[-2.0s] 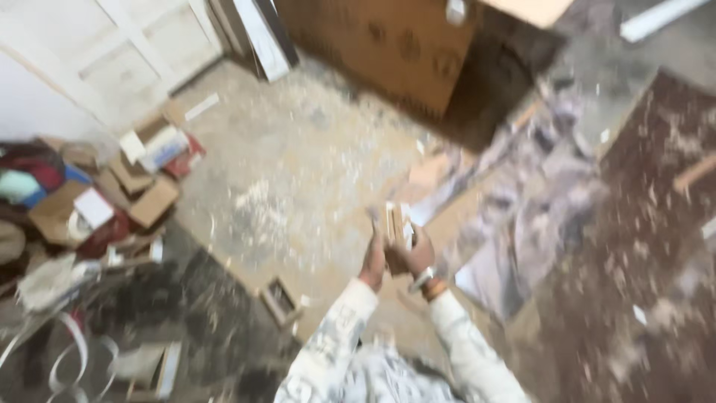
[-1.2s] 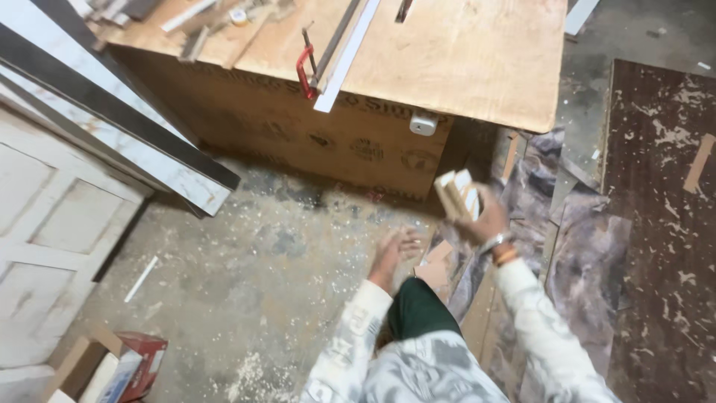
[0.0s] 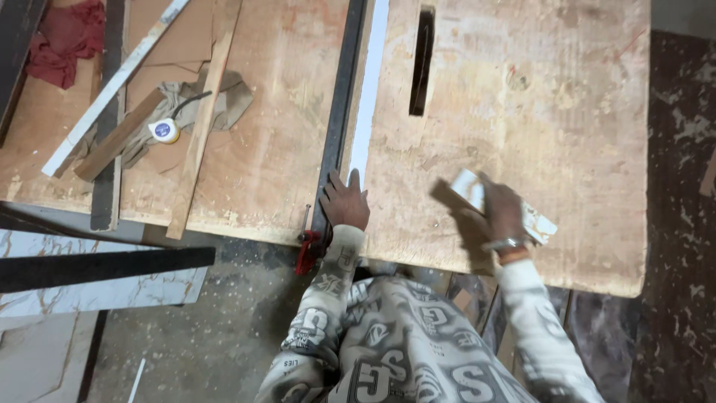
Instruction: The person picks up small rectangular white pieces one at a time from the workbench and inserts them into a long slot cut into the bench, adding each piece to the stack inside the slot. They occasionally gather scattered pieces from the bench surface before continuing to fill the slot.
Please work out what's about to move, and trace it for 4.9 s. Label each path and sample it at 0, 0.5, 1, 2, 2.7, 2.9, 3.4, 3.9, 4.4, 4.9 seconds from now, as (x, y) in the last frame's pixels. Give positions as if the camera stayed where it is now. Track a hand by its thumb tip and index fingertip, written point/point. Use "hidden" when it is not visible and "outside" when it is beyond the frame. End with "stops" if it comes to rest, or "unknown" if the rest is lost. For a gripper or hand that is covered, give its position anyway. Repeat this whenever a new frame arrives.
small white marble-patterned block: (479, 195) (433, 189) (391, 184) (416, 205) stops
long white strip: (369, 90) (369, 90) (369, 90) (362, 159) (369, 149) (371, 147) (368, 150) (384, 153) (311, 164) (244, 140)
left hand: (364, 193)/(350, 168) (378, 184)/(373, 158) (362, 193)/(364, 165) (354, 275)/(327, 274) (338, 264)/(340, 263) (339, 271)/(342, 269) (345, 276)/(347, 271) (366, 291)/(366, 292) (282, 296)/(286, 290) (240, 258)/(244, 265)
right hand: (459, 208)/(480, 170) (378, 193)/(377, 168) (405, 207)/(413, 181) (429, 232)/(440, 206) (374, 230)/(379, 206) (366, 219)/(372, 199) (350, 214)/(366, 211) (364, 210)/(374, 200) (290, 196)/(302, 177) (264, 270)/(264, 247)

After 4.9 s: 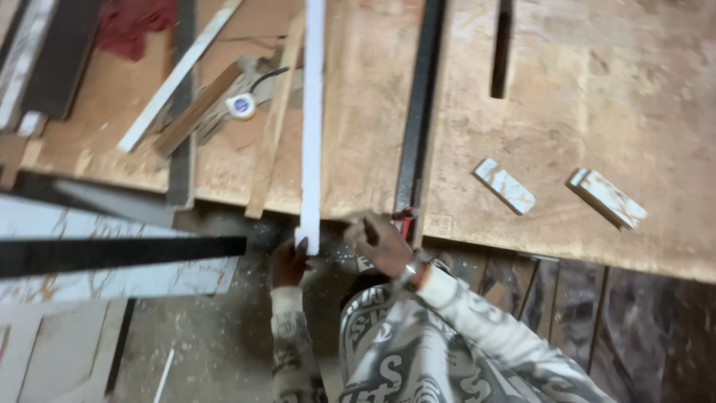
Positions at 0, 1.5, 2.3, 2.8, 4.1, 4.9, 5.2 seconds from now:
small white marble-patterned block: (505, 187) (470, 163) (463, 160) (463, 158) (471, 163) (457, 170) (462, 165)
left hand: (306, 238)/(308, 245) (467, 189)/(465, 174) (430, 177)/(424, 154) (453, 178)/(452, 147) (491, 185)/(476, 157) (449, 192)/(476, 176) (459, 191)/(464, 160)
right hand: (351, 245)/(348, 222) (474, 182)/(477, 157) (464, 181)/(467, 165) (483, 204)/(491, 185) (537, 225)/(538, 232) stops

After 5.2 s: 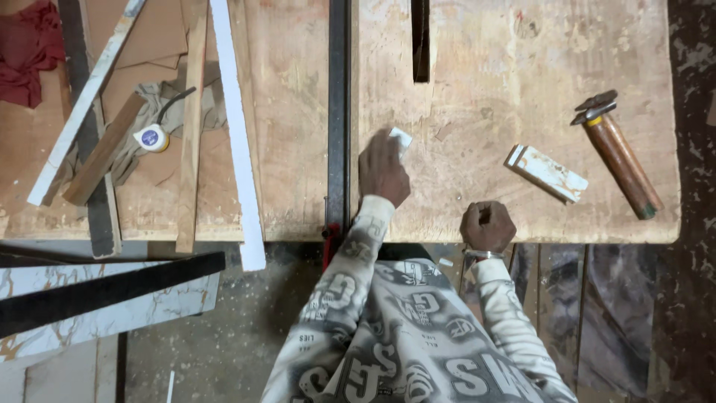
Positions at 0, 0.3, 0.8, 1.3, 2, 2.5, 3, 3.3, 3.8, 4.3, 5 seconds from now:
small white marble-patterned block: (388, 150) (396, 152) (395, 150) (391, 148) (387, 137) (385, 113) (384, 93) (382, 89) (382, 80) (381, 73) (383, 40)
left hand: (397, 175)/(396, 142) (400, 171)/(401, 137) (419, 157)/(403, 139) (399, 138)/(393, 136) (393, 121)/(387, 123) (391, 98)/(385, 101) (388, 75)/(383, 79) (386, 70)/(382, 74) (386, 58)/(382, 64) (386, 54)/(382, 57) (390, 15)/(384, 19)
right hand: (475, 204)/(477, 211) (475, 203)/(479, 208) (477, 205)/(480, 212) (493, 251)/(487, 256) (506, 244)/(492, 240) (508, 253)/(503, 269) (467, 198)/(474, 192) (473, 195)/(478, 195) (474, 198)/(477, 202) (475, 202)/(477, 205) (480, 204)/(481, 209)

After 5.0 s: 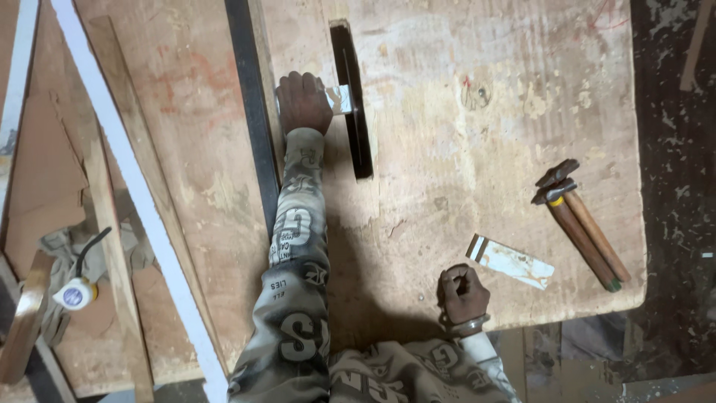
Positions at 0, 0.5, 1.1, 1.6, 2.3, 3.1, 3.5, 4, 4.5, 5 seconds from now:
small white marble-patterned block: (317, 101) (307, 36) (366, 169) (418, 275) (424, 273) (416, 275) (417, 283) (419, 289) (422, 295) (423, 298)
small white marble-patterned block: (516, 263) (516, 263) (516, 263) (494, 234) (338, 242) (334, 203) (325, 155) (318, 137) (310, 89) outside
left hand: (317, 77)/(312, 82) (308, 8)/(301, 11) (363, 170)/(364, 173) (411, 264)/(404, 249) (363, 226)/(357, 221) (337, 183)/(331, 183) (326, 134)/(321, 138) (321, 117)/(314, 118) (315, 68)/(308, 69) outside
right hand: (447, 272)/(447, 277) (448, 279)/(451, 284) (459, 274)/(457, 276) (486, 251)/(505, 222) (370, 244)/(373, 210) (418, 283)/(437, 260) (423, 286)/(439, 265) (425, 289)/(439, 270) (430, 294)/(444, 276) (431, 295)/(447, 279)

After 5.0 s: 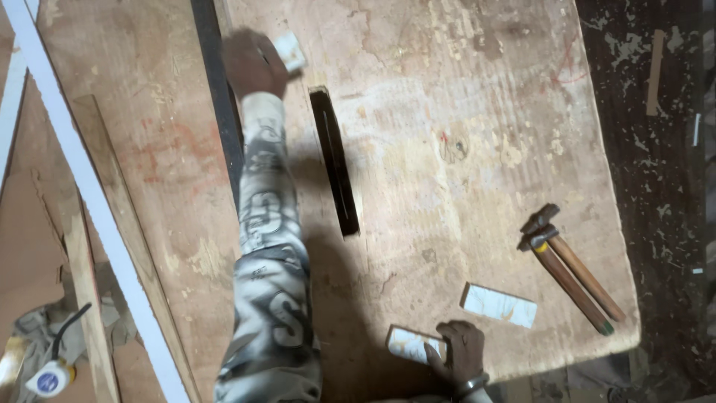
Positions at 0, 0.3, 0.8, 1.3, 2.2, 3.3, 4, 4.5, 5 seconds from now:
small white marble-patterned block: (273, 56) (369, 247) (426, 333) (409, 338) (412, 326) (414, 335) (415, 336) (418, 338) (428, 335)
small white marble-patterned block: (500, 306) (500, 306) (451, 280) (344, 301) (321, 254) (308, 199) (294, 152) (278, 67) (417, 317)
left hand: (259, 25)/(253, 22) (371, 236)/(365, 238) (429, 317)/(420, 309) (368, 284)/(355, 272) (323, 234)/(320, 232) (307, 183)/(303, 179) (293, 133)/(293, 131) (272, 42)/(264, 38) (421, 304)/(414, 299)
right hand: (428, 344)/(441, 326) (435, 335)/(442, 323) (447, 285)/(454, 260) (396, 310)/(396, 286) (406, 335)/(421, 315) (410, 344)/(425, 321) (410, 347)/(425, 323) (415, 346)/(427, 326) (430, 346)/(439, 317)

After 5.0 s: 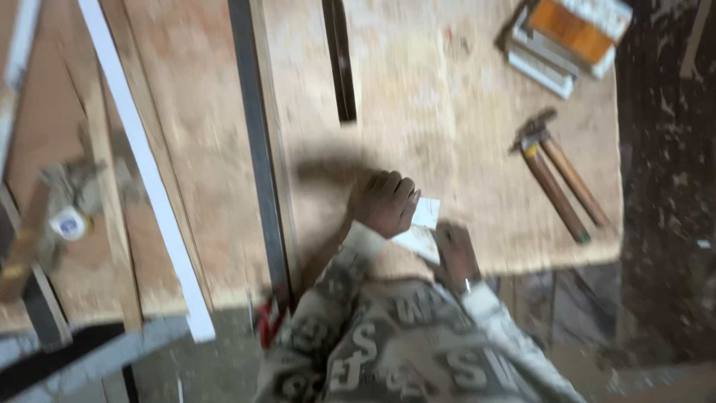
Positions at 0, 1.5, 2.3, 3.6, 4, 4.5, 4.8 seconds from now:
small white marble-patterned block: (407, 209) (224, 176) (206, 193) stops
orange wood-grain block: (571, 30) (571, 30) (562, 8) (309, 189) (309, 141) (303, 110) (302, 92)
left hand: (413, 202)/(407, 198) (210, 174)/(197, 173) (242, 271)/(243, 266) (305, 220)/(289, 184) (302, 230)/(287, 194) (304, 236)/(290, 201) (303, 238)/(288, 203)
right hand: (420, 255)/(431, 228) (250, 181)/(250, 140) (555, 28)/outside (310, 194)/(313, 176) (304, 160)/(310, 141) (298, 139)/(306, 123) (295, 124)/(304, 110)

